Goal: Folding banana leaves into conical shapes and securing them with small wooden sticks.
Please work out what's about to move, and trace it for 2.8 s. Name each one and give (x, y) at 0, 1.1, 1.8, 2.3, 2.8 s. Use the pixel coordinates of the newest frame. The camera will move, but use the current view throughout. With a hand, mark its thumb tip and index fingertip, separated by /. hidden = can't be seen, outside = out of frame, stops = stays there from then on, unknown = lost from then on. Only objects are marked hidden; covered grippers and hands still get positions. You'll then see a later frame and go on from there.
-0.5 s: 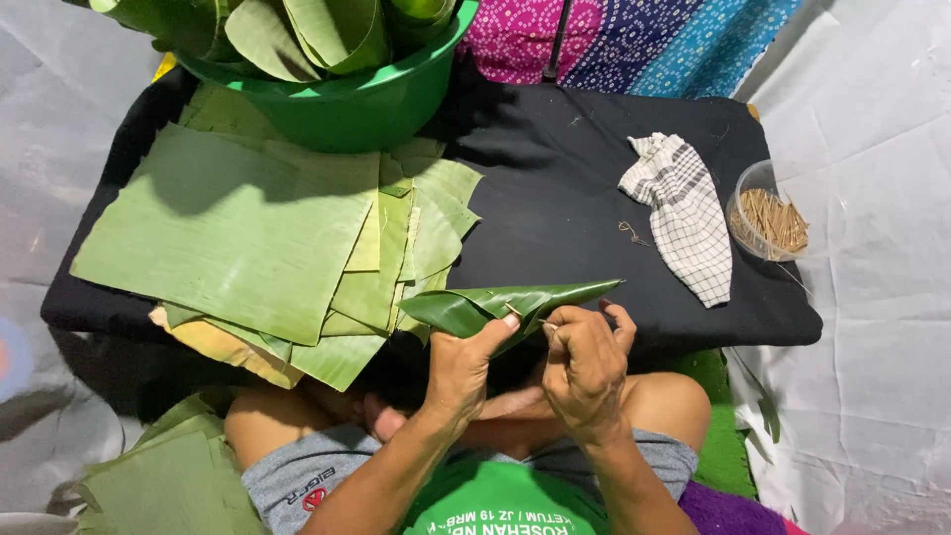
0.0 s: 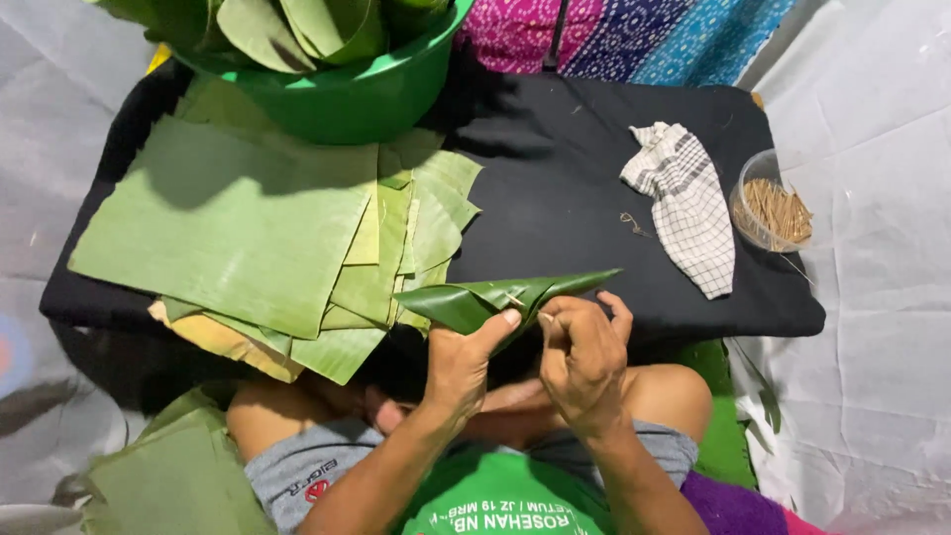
folded banana leaf cone: (498, 302) (491, 294) (573, 324) (544, 338) (517, 316)
left hand: (516, 334)/(489, 300) (502, 299)/(490, 274) (512, 326)/(508, 288) (501, 319)/(499, 278) (508, 342)/(498, 285)
right hand: (540, 312)/(553, 352) (533, 349)/(532, 295) (534, 351)/(538, 340) (537, 344)/(543, 298) (522, 343)/(529, 315)

